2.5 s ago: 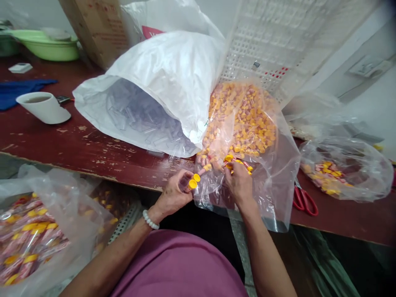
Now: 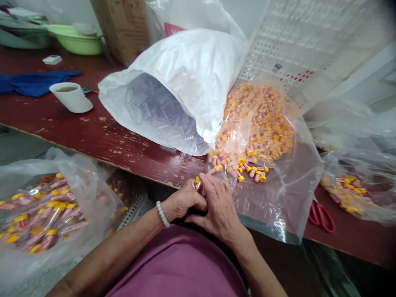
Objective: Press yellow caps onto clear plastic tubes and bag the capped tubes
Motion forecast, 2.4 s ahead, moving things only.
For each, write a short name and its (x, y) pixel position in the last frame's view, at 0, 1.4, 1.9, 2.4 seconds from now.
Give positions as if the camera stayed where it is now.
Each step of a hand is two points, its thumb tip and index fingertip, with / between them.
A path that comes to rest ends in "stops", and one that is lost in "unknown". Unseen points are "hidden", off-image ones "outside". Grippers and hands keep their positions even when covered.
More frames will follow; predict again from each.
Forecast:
bunch of clear tubes with yellow caps: (199, 186) (179, 197) outside hidden
left hand: (207, 208)/(210, 198) (187, 214)/(187, 202) (32, 195)/(21, 192) (44, 156)/(38, 145)
right hand: (193, 211)/(203, 176) (169, 213)/(171, 186) (159, 210)/(155, 190) (171, 208)/(164, 194)

